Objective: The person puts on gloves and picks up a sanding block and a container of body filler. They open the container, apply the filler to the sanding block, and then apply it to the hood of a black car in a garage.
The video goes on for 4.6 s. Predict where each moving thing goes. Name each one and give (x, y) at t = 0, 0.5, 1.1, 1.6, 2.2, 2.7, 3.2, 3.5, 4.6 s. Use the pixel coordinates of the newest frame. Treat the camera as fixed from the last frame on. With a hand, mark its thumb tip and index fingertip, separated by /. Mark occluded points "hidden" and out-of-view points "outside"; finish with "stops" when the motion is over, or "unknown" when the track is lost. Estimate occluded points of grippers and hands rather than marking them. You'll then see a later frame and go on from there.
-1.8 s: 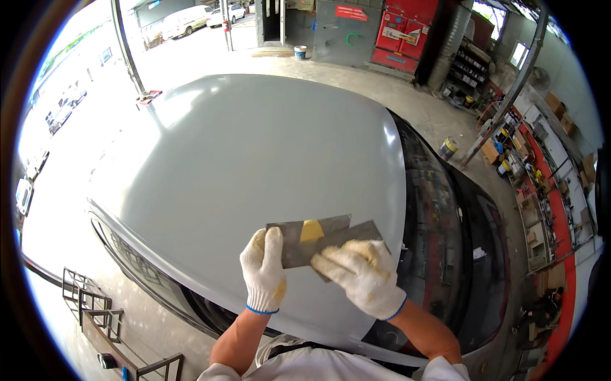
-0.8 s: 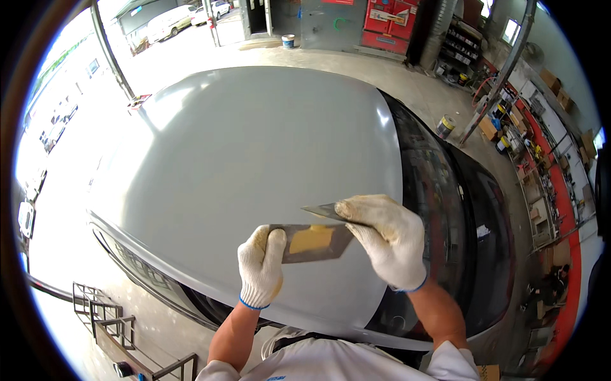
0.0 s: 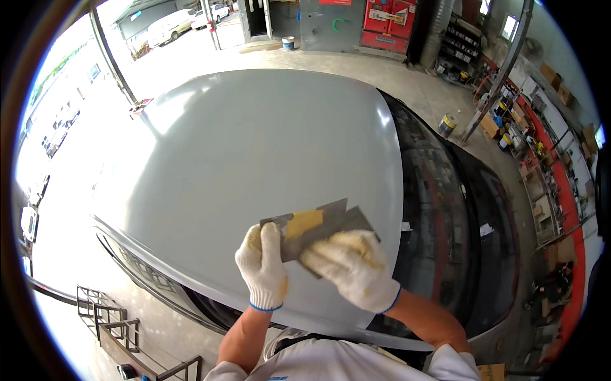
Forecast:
metal putty scraper with yellow filler: (300, 226) (296, 230) (303, 246) (296, 237) (311, 258) (297, 240) (295, 244) (295, 245) (326, 267)
plain metal putty scraper: (337, 233) (327, 252) (356, 214) (327, 259) (344, 242) (345, 246) (335, 253) (340, 239) (347, 226)
left hand: (267, 227)/(279, 231) (264, 232)/(274, 233) (271, 235)/(281, 237) (265, 235)/(274, 241) (279, 242)/(288, 249) (267, 234)/(275, 237) (268, 240)/(277, 243) (271, 242)/(277, 246) (307, 264)/(307, 261)
right hand: (329, 267)/(312, 251) (329, 269)/(311, 255) (349, 244)/(338, 228) (324, 281)/(308, 270) (348, 251)/(338, 237) (328, 275)/(313, 260) (321, 280)/(306, 267) (335, 264)/(323, 251) (363, 214)/(355, 207)

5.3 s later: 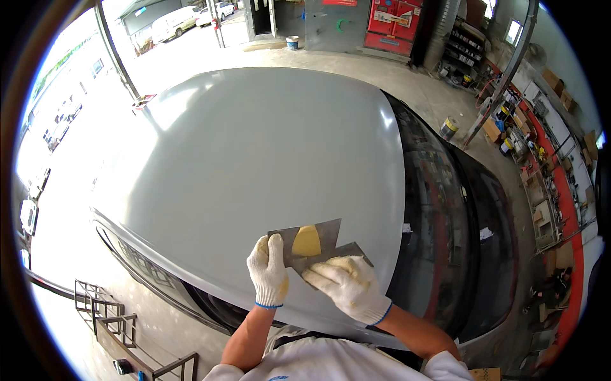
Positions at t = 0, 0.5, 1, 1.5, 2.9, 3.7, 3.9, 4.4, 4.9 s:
metal putty scraper with yellow filler: (304, 241) (303, 241) (317, 261) (306, 243) (307, 239) (308, 258) (306, 258) (292, 238) (300, 247)
plain metal putty scraper: (333, 262) (327, 261) (347, 238) (331, 262) (332, 251) (325, 242) (334, 247) (328, 243) (341, 234)
right hand: (326, 280)/(312, 268) (320, 283)/(306, 271) (348, 250)/(341, 233) (328, 280)/(313, 270) (325, 277)/(312, 264) (337, 257)/(330, 242) (341, 257)/(333, 242) (313, 276)/(301, 261) (337, 260)/(331, 242)

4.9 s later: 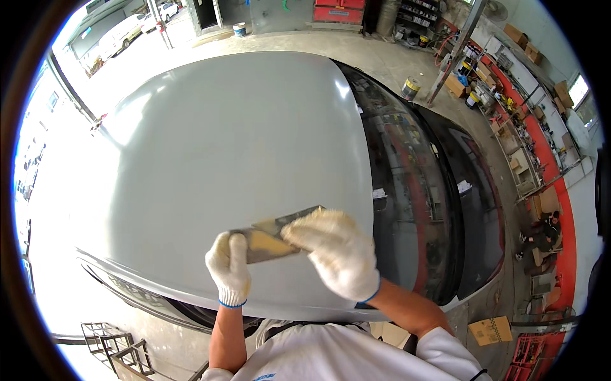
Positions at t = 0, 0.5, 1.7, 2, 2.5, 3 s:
metal putty scraper with yellow filler: (264, 243) (253, 227) (247, 239) (243, 233) (218, 238) (228, 246)
plain metal putty scraper: (299, 224) (291, 226) (288, 200) (269, 237) (241, 262) (245, 222)
left hand: (235, 234)/(246, 239) (223, 228)/(237, 230) (216, 236)/(227, 234) (217, 235)/(225, 231) (194, 243)/(200, 239) (195, 244)/(204, 240)
right hand: (301, 252)/(288, 235) (292, 259)/(271, 248) (293, 229)/(272, 219) (276, 265)/(254, 256) (255, 269)/(236, 265) (258, 226)/(239, 215)

